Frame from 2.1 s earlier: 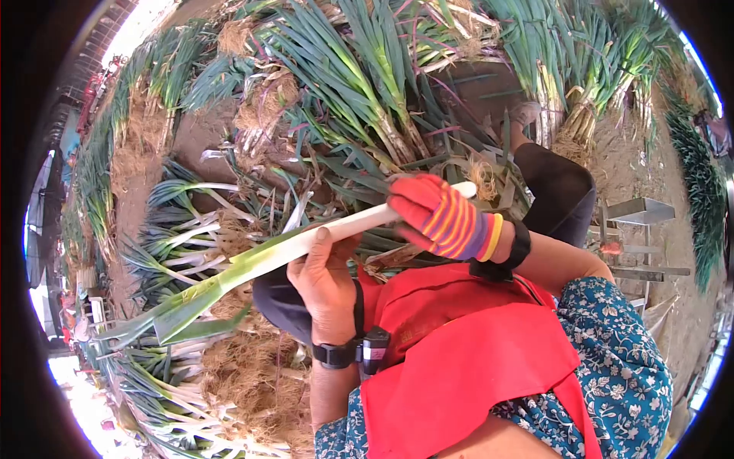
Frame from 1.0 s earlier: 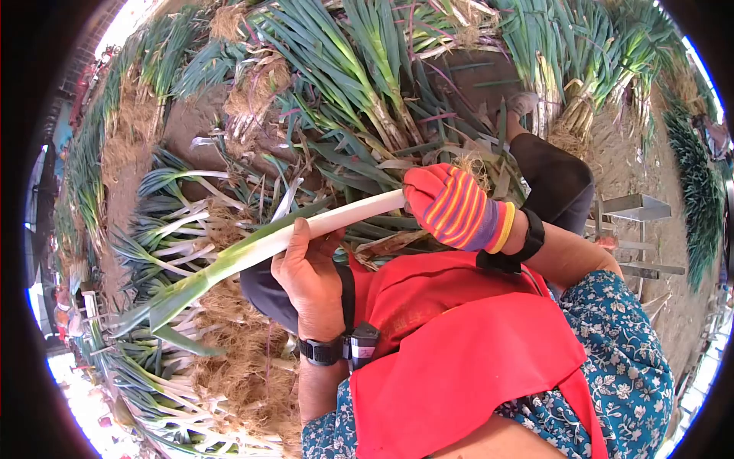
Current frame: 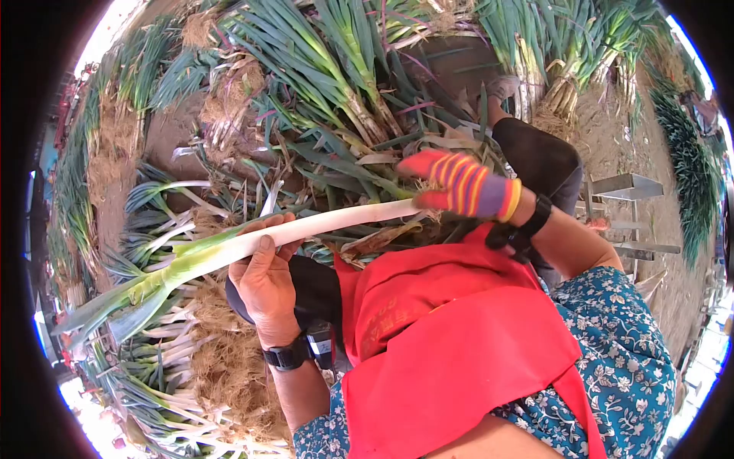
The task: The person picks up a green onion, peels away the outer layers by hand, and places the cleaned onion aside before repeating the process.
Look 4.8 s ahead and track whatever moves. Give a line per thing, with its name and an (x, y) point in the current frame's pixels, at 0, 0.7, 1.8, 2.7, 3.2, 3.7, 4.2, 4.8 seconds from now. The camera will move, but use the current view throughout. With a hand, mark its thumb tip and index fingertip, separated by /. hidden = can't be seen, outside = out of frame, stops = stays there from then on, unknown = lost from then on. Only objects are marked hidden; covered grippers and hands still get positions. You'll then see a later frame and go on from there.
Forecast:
green onion: (243, 247) (252, 214) (111, 258) hidden hidden hidden hidden hidden
green onion: (369, 87) (369, 87) (369, 87) (348, 58) (313, 92) (280, 119) (288, 146) (277, 163)
left hand: (265, 238)/(263, 220) (340, 225)/(335, 216) (127, 255)/(124, 252) (334, 90)/(330, 93) (318, 110)/(316, 104) (353, 169)/(351, 157) (266, 128)/(273, 120) (258, 142)/(259, 146)
right hand: (423, 196)/(411, 167) (389, 252)/(388, 240) (392, 150)/(391, 141) (380, 138)/(376, 130) (390, 191)/(391, 174) (390, 161)/(384, 140) (359, 175)/(341, 143) (313, 213)/(310, 194)

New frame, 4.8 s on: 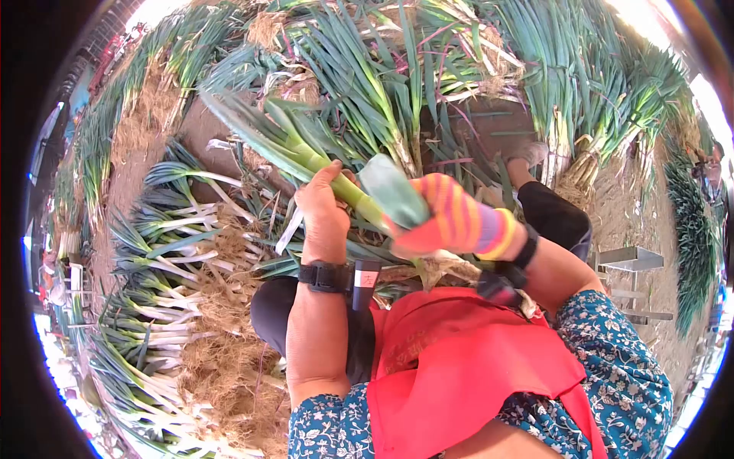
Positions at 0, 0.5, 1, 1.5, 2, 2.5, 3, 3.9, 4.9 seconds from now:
green onion: (342, 186) (335, 180) (338, 171) (328, 190) (321, 222) (294, 257) (290, 256) (302, 267) (281, 278)
left hand: (334, 163)/(331, 166) (332, 162)/(328, 150) (335, 154)/(335, 148) (293, 163)/(305, 169) (262, 195)/(274, 207) (240, 252)/(230, 244) (219, 264)/(227, 266) (204, 271)/(211, 278) (214, 269)/(220, 272)
right hand: (398, 242)/(398, 225) (472, 211)/(473, 190) (387, 197)/(392, 190) (456, 248)/(454, 239) (490, 236)/(493, 232) (507, 225)/(500, 225) (459, 217)/(454, 209) (444, 245)/(445, 219) (481, 244)/(481, 240)

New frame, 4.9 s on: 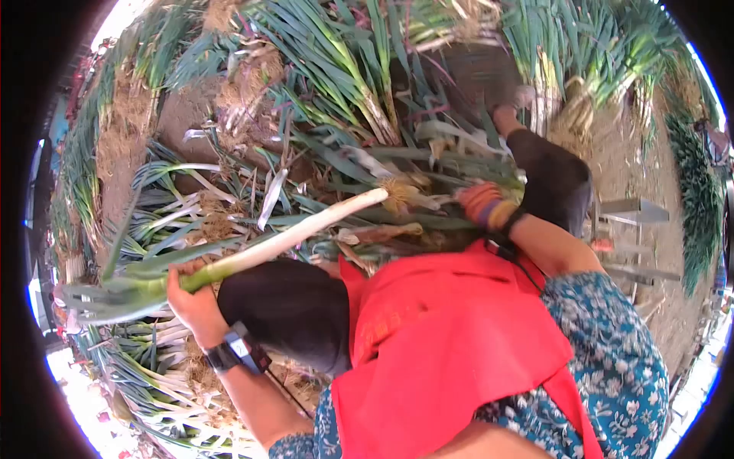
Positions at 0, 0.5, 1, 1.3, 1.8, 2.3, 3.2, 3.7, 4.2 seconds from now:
green onion: (247, 259) (213, 257) (190, 230) (210, 214) (256, 230) (251, 225) (243, 229) (231, 229) (246, 208)
left hand: (182, 264)/(189, 265) (161, 256)/(172, 222) (208, 193)/(220, 199) (257, 207)/(236, 177) (267, 221)/(277, 199) (220, 241)/(224, 217) (235, 229)/(226, 219) (195, 234)/(201, 226) (213, 205)/(219, 201)
right hand: (466, 196)/(466, 192) (415, 219)/(400, 168) (398, 213)/(398, 196) (429, 176)/(427, 147) (319, 199)/(309, 166) (398, 205)/(388, 147) (463, 104)/(461, 128) (477, 153)/(477, 143) (356, 227)/(328, 180)

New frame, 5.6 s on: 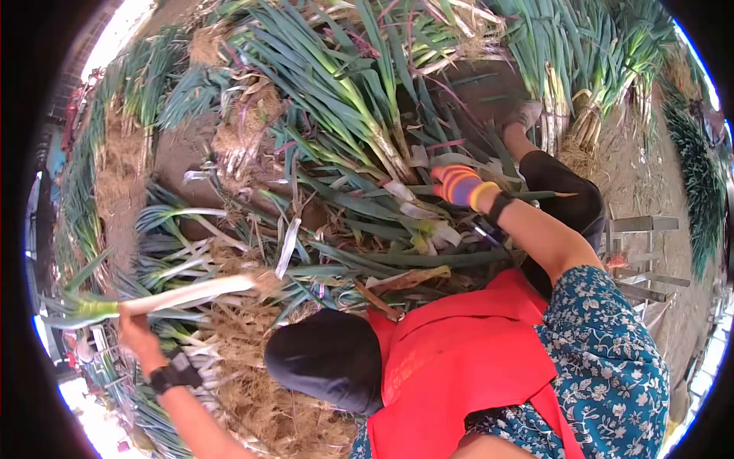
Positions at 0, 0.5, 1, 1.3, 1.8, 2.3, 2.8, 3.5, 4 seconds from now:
green onion: (369, 124) (353, 90) (331, 124) (276, 182) (239, 236) (252, 264) (265, 266) (280, 269) (302, 322)
left hand: (123, 310)/(124, 300) (341, 199)/(343, 192) (339, 149)/(342, 145) (279, 191)/(287, 180) (280, 249)/(280, 228) (238, 273)/(229, 254) (279, 259)/(272, 239) (262, 283)/(259, 256) (257, 356)/(258, 303)
right hand: (435, 189)/(437, 178) (391, 163)/(398, 155) (446, 255)/(443, 224) (431, 255)/(427, 231) (432, 254)/(432, 219) (468, 185)/(477, 181) (350, 251)/(355, 234) (450, 210)/(445, 196) (408, 334)/(403, 326)

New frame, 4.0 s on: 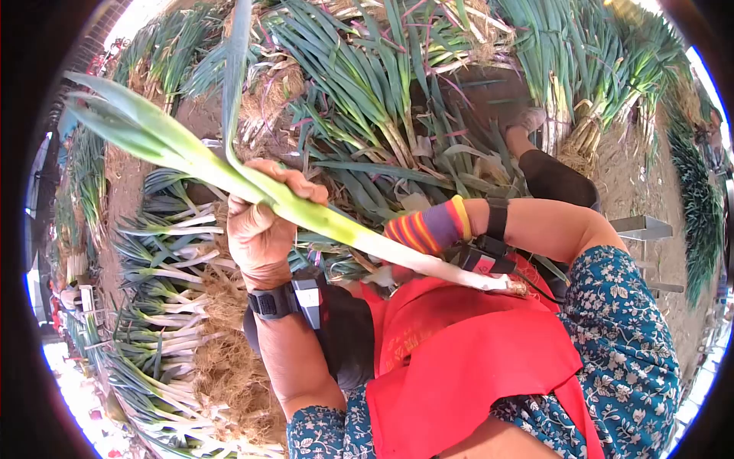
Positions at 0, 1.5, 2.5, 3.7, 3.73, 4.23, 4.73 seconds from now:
green onion: (304, 213) (285, 174) (269, 182) (240, 195) (240, 193) (300, 215) (333, 213)
left hand: (257, 215)/(274, 169) (300, 160)/(304, 161) (298, 166)/(301, 169) (153, 249)/(165, 242) (157, 248)/(168, 241) (241, 232)/(254, 217) (284, 221)/(291, 215)
right hand: (399, 274)/(395, 268) (373, 188)/(357, 175) (332, 188)/(329, 171) (477, 170)/(477, 131) (470, 168)/(467, 127) (407, 141)/(390, 163) (407, 167)/(410, 174)

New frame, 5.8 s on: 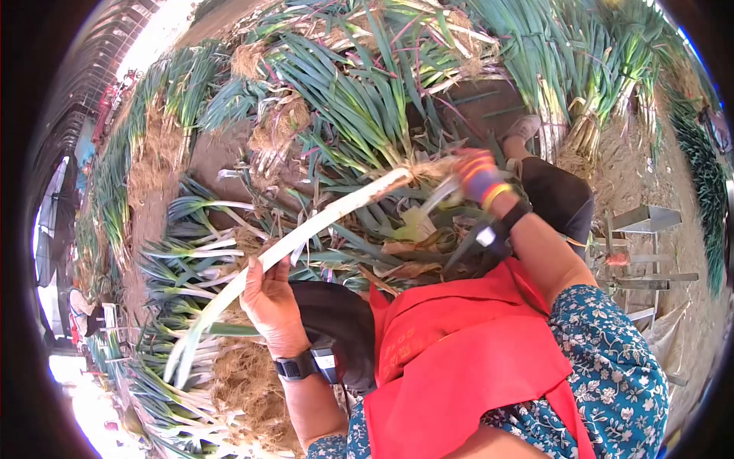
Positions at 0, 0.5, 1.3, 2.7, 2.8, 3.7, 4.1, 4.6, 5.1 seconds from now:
green onion: (287, 244) (284, 239) (287, 251) (203, 247) (202, 244) hidden hidden hidden hidden
green onion: hidden hidden hidden hidden hidden (358, 110) (314, 130) (280, 165) (263, 174)
left hand: (249, 261)/(258, 254) (243, 254)/(252, 250) (256, 253)/(262, 251) (232, 243)/(229, 237) (196, 245)/(196, 242) (365, 145)/(365, 145) (331, 130)/(331, 128) (286, 162)/(280, 158) (265, 178)/(258, 164)
right hand: (455, 178)/(451, 175) (412, 205)/(403, 185) (413, 180)/(414, 170) (431, 202)/(429, 189) (418, 196)/(420, 186) (391, 158)/(396, 145) (386, 184)/(389, 157) (389, 202)/(386, 178) (388, 234)/(383, 214)

